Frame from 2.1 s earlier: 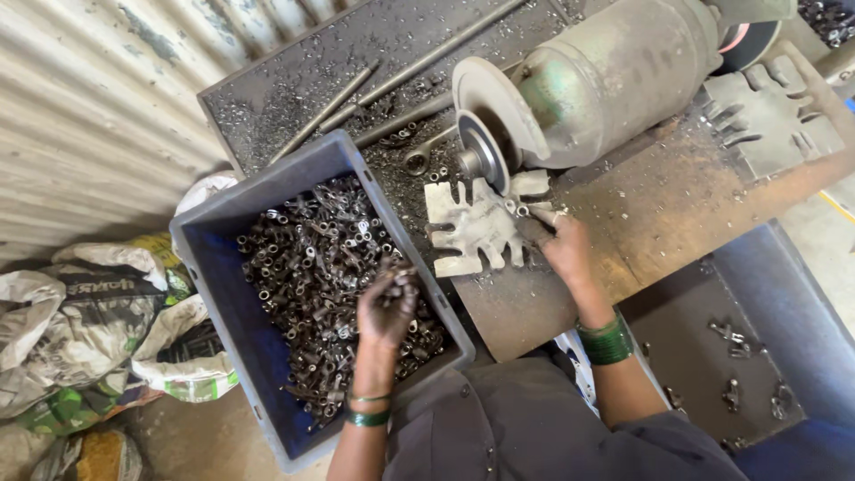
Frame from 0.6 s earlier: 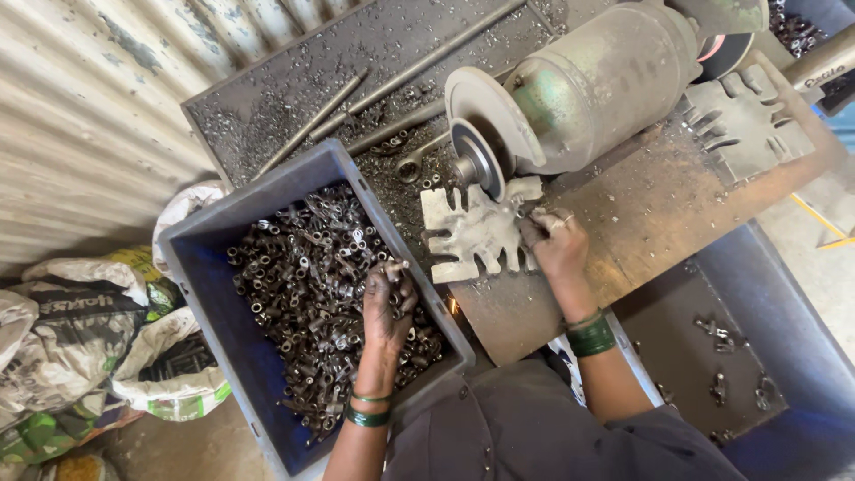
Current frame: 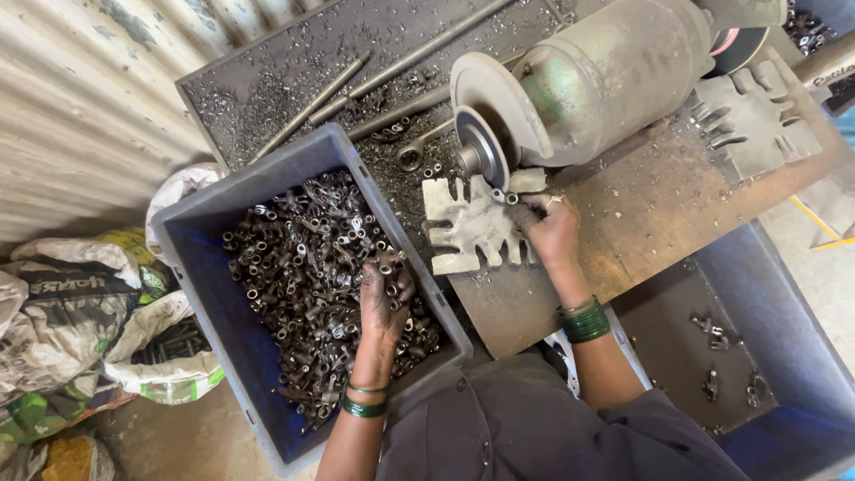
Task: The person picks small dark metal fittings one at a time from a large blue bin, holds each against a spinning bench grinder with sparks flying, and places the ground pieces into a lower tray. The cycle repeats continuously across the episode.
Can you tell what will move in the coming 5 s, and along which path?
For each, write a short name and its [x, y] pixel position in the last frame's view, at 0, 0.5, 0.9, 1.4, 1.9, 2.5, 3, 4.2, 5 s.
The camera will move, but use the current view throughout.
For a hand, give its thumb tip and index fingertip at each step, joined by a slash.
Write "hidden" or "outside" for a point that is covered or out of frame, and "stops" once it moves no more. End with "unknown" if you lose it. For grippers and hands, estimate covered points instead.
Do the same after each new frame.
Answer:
small dark metal fitting: [508, 199] [587, 220] hidden hidden hidden hidden hidden hidden hidden
small dark metal fitting: [389, 263] [402, 268] [436, 277] [436, 273] [439, 281] [514, 209] [513, 195] [510, 197] hidden
small dark metal fitting: hidden hidden hidden hidden hidden [409, 290] [407, 297] [404, 272] [432, 272]
left hand: [364, 268]/[388, 264] [379, 271]/[398, 268] [422, 272]/[423, 276] [425, 270]/[430, 275] [435, 274]/[432, 279] [397, 260]/[410, 268] [408, 281]/[404, 257] [422, 273]/[406, 254] [449, 284]/[430, 253]
right hand: [511, 209]/[522, 200] [607, 220]/[606, 215] [507, 279]/[502, 274] [463, 290]/[465, 271] [445, 293]/[448, 270] [518, 224]/[528, 211] [515, 205]/[529, 195] [515, 206]/[524, 196] [686, 232]/[680, 226]

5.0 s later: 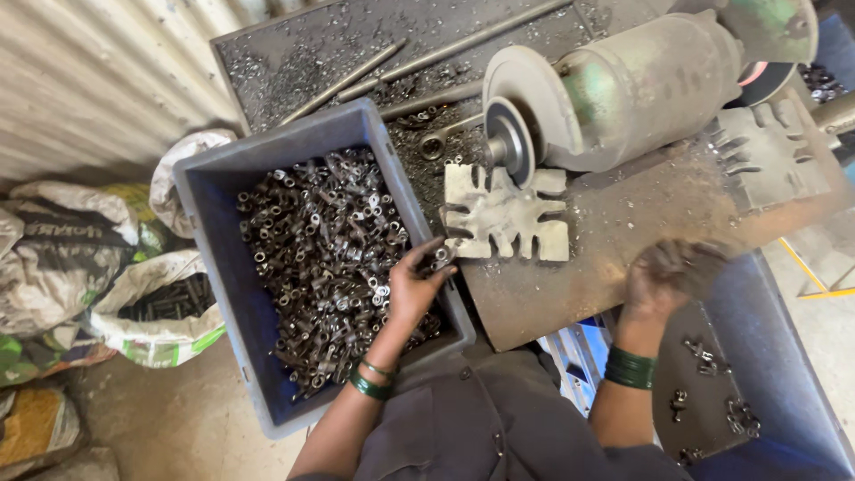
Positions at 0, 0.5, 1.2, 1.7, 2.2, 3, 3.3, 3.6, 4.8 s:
small dark metal fitting: [440, 257] [460, 270] [465, 260] [528, 208] [526, 194] [538, 206] [629, 264] hidden hidden
small dark metal fitting: hidden hidden hidden hidden hidden [292, 203] [284, 205] [403, 216] [536, 214]
left hand: [455, 270]/[441, 238] [461, 279]/[465, 251] [451, 265]/[452, 224] [358, 199]/[346, 185] [348, 203]/[323, 191] [305, 197]/[292, 187] [303, 196]/[298, 184] [383, 211]/[386, 204] [413, 278]/[410, 263]
right hand: [692, 248]/[687, 242] [511, 267]/[513, 257] [479, 269]/[480, 248] [529, 223]/[540, 215] [530, 204]/[541, 196] [528, 219]/[538, 214] [622, 276]/[634, 266] [566, 280]/[556, 257] [536, 227]/[541, 213]

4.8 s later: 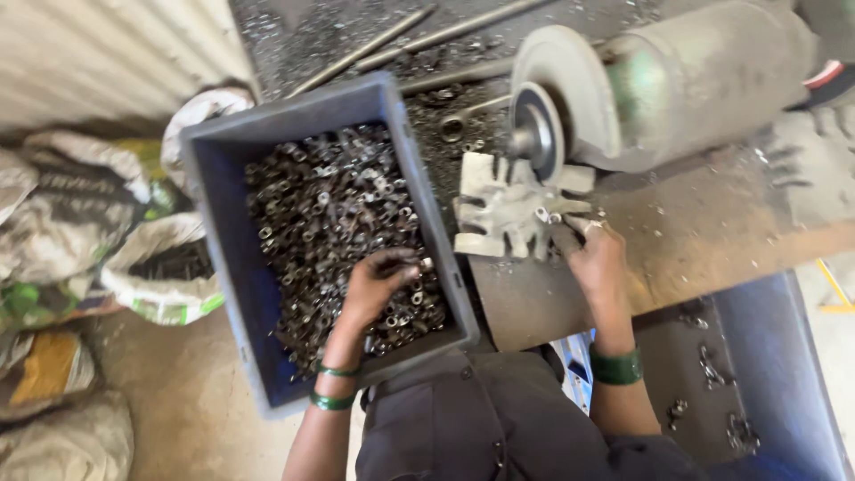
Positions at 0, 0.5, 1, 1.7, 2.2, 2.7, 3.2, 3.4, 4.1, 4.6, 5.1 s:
small dark metal fitting: [550, 218] [552, 196] [549, 191] [562, 204] [549, 192] [609, 223] hidden hidden hidden hidden hidden
small dark metal fitting: hidden hidden hidden hidden hidden [370, 261] [436, 289] [462, 296] [515, 238] [553, 203] [548, 189]
left hand: [415, 272]/[413, 256] [388, 271]/[393, 251] [392, 263]/[386, 247] [390, 267]/[385, 245] [397, 264]/[390, 247] [384, 263]/[375, 249] [432, 288]/[431, 286] [453, 286]/[451, 293] [373, 207]/[338, 178] [331, 198]/[321, 190] [332, 200]/[318, 194]
right hand: [548, 232]/[555, 217] [555, 209]/[569, 199] [555, 200]/[569, 190] [562, 220]/[574, 218] [553, 204]/[567, 195] [612, 241]/[628, 235] [503, 301]/[510, 290] [478, 313]/[482, 291] [534, 244]/[534, 231] [542, 216]/[556, 203] [544, 200]/[561, 191]

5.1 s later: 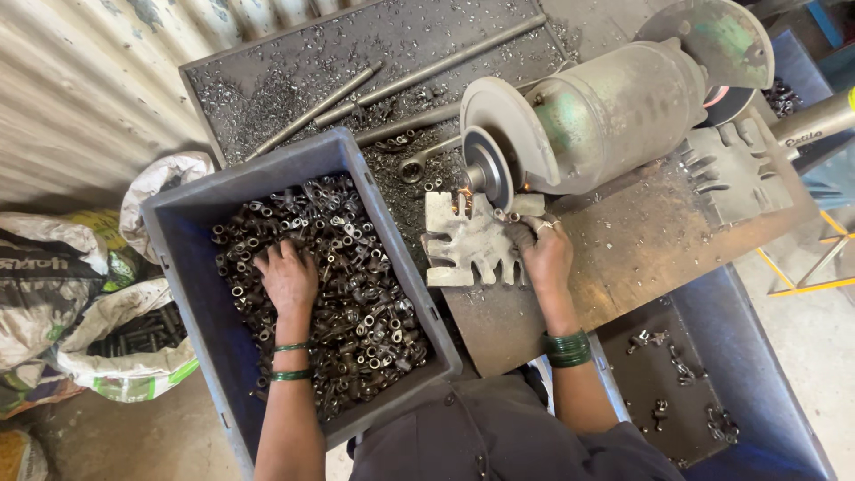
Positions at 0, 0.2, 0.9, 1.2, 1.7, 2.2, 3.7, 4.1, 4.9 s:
small dark metal fitting: [510, 216] [509, 217] [605, 287] hidden hidden hidden hidden hidden hidden
small dark metal fitting: hidden hidden [289, 289] [406, 308] [447, 304] [529, 238] [515, 225] [518, 243] [551, 234]
left hand: [307, 251]/[291, 246] [300, 249]/[289, 244] [259, 252]/[257, 256] [380, 262]/[383, 265] [434, 278]/[440, 273] [315, 235]/[279, 222] [299, 256]/[279, 243] stops
right hand: [508, 227]/[522, 217] [510, 231]/[523, 222] [616, 310]/[623, 303] [542, 321]/[538, 295] [441, 329]/[444, 305] [519, 253]/[539, 229] [517, 236]/[530, 228] [522, 253]/[530, 244] [573, 252]/[583, 238]

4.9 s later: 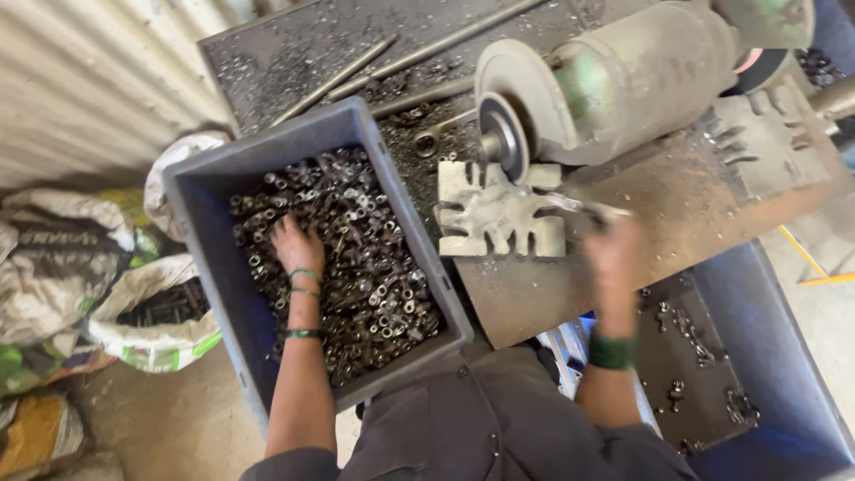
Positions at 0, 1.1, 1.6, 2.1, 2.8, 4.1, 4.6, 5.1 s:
small dark metal fitting: hidden hidden hidden [349, 297] [521, 219] [525, 219] [538, 214] [532, 218]
left hand: [315, 221]/[291, 208] outside unknown
right hand: [589, 221]/[599, 207] [421, 337]/[413, 328] [389, 320]/[375, 307] [366, 315]/[345, 299] [529, 246]/[537, 231] [529, 233]/[539, 222] [541, 228]/[549, 217] [541, 231]/[550, 219]

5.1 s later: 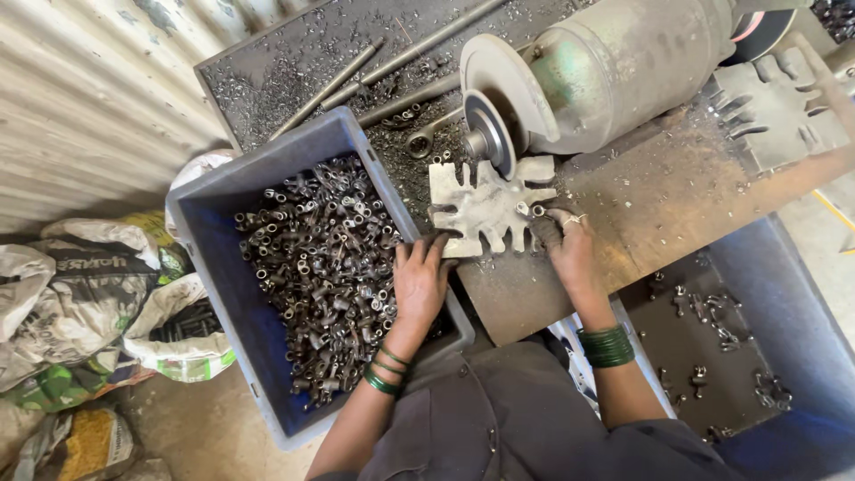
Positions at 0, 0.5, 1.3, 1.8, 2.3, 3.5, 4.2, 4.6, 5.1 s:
small dark metal fitting: [532, 211] [516, 200] [521, 180] [528, 187] hidden hidden hidden hidden hidden
left hand: [450, 263]/[444, 234] [417, 297]/[403, 264] [385, 331]/[383, 306] outside outside [350, 448]/[347, 448] [349, 452]/[300, 437] [357, 352]/[281, 299] [368, 358]/[319, 312]
right hand: [541, 224]/[550, 211] [523, 217]/[534, 204] [528, 191]/[542, 178] [534, 200]/[550, 189] unknown

